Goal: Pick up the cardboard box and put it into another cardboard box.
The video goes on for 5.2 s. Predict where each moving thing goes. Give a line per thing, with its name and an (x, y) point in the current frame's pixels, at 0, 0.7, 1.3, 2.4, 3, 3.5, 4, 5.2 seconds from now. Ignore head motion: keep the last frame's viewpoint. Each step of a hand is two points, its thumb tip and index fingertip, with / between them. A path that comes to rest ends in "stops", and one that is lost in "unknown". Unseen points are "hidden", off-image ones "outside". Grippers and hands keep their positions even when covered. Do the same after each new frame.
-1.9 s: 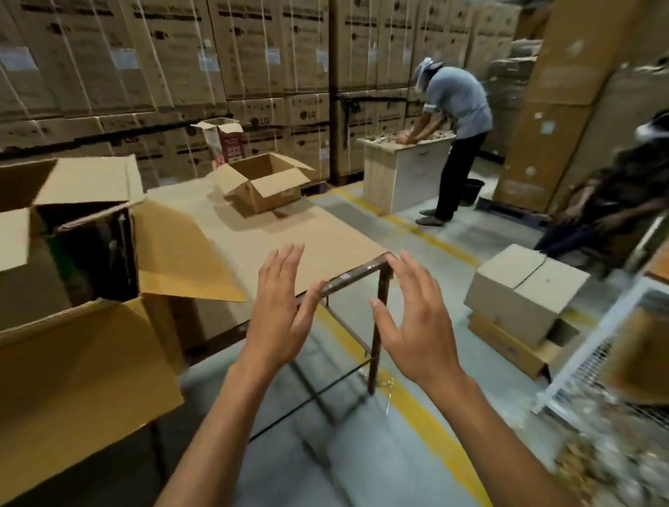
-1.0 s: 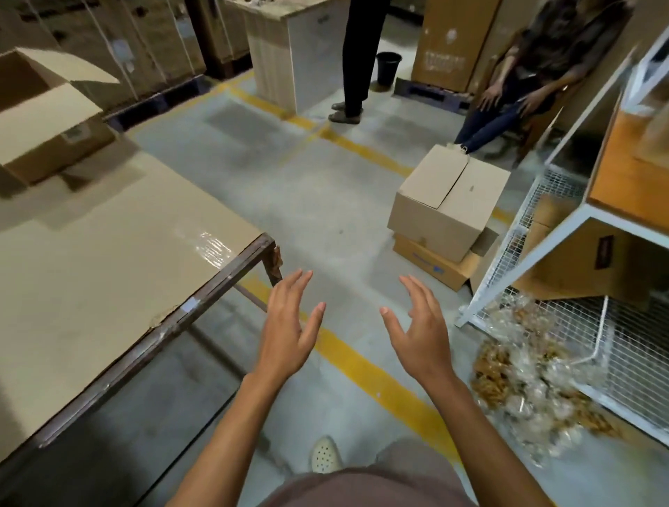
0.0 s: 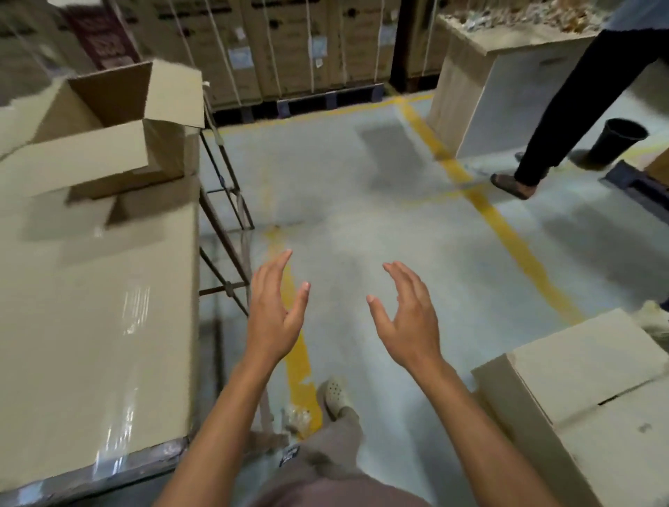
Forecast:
plain brown cardboard box: (110, 131) (110, 131) (110, 131) (119, 161) (122, 162) (120, 223) (297, 349) outside
left hand: (305, 283)/(290, 254) (186, 113)/(161, 90) (96, 98)/(77, 89) (108, 178)/(82, 197) (151, 202)/(113, 220) (248, 241)/(233, 272) (404, 309)/(437, 343) outside
right hand: (373, 296)/(387, 265) (241, 109)/(237, 92) (173, 64)/(163, 55) (113, 102)/(124, 117) (170, 132)/(152, 125) (186, 166)/(147, 157) (263, 261)/(204, 263) outside

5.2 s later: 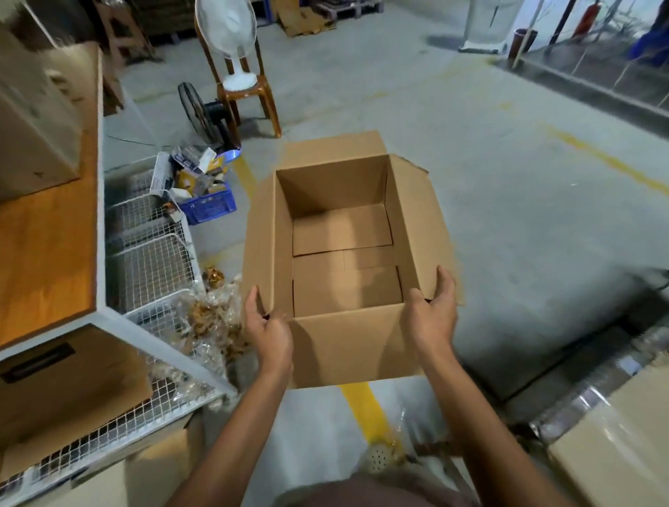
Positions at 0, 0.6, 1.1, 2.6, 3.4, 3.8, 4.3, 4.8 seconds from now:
plain brown cardboard box: (345, 256) (452, 129) (573, 38) outside outside outside outside outside
left hand: (275, 315)/(251, 286) (384, 161)/(375, 139) (494, 73)/(485, 52) outside outside outside outside outside
right hand: (414, 292)/(441, 267) (493, 170)/(527, 156) (591, 88)/(640, 72) outside outside outside outside outside

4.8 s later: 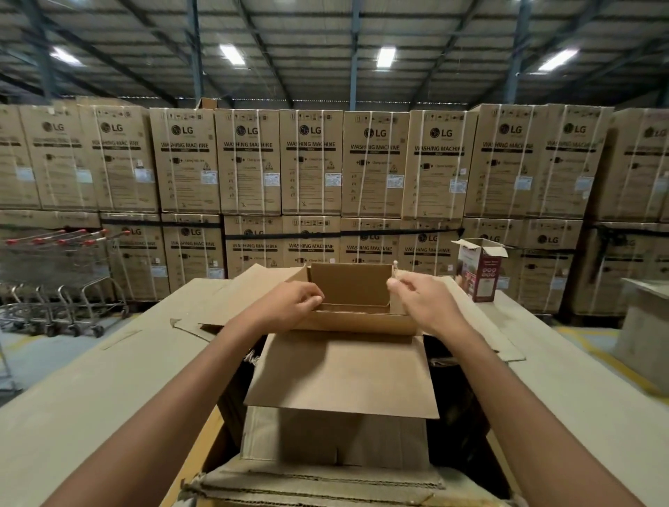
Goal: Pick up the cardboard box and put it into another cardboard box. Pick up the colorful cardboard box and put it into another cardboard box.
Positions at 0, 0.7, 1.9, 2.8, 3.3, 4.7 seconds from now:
plain brown cardboard box: (351, 298) (350, 326) (358, 286) stops
left hand: (318, 297)/(324, 299) (321, 314)/(318, 325) outside outside outside (595, 287)/(582, 279)
right hand: (389, 277)/(388, 289) (380, 321)/(387, 337) outside outside outside (614, 283)/(603, 276)

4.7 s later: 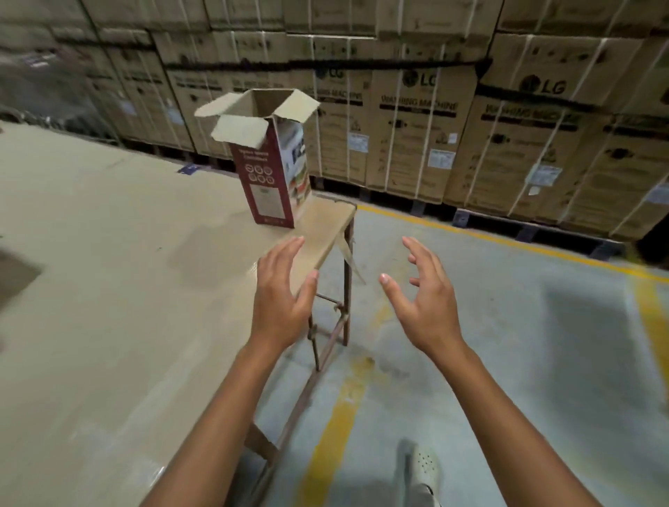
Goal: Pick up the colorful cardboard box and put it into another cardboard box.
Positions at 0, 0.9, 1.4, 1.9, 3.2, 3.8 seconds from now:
small colorful maroon printed box: (270, 159) (270, 159) (263, 154) (255, 175) outside outside
left hand: (311, 272)/(301, 242) (243, 54)/(229, 44) (229, 111)/(230, 112) (234, 146)/(226, 144) outside outside
right hand: (384, 275)/(403, 241) (304, 85)/(308, 63) (268, 85)/(261, 81) (269, 95)/(247, 106) outside outside

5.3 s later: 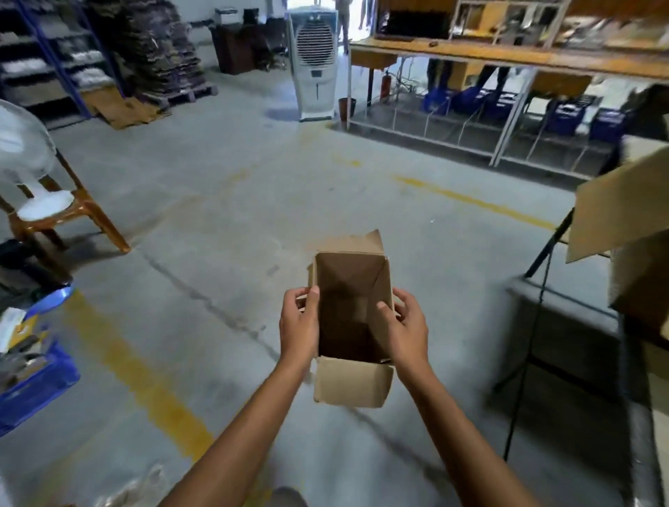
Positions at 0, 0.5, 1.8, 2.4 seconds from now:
small colorful maroon printed box: (352, 316) (460, 201) outside outside
left hand: (313, 288)/(314, 291) (437, 174)/(436, 175) outside outside
right hand: (380, 302)/(388, 288) (488, 200)/(501, 189) outside outside

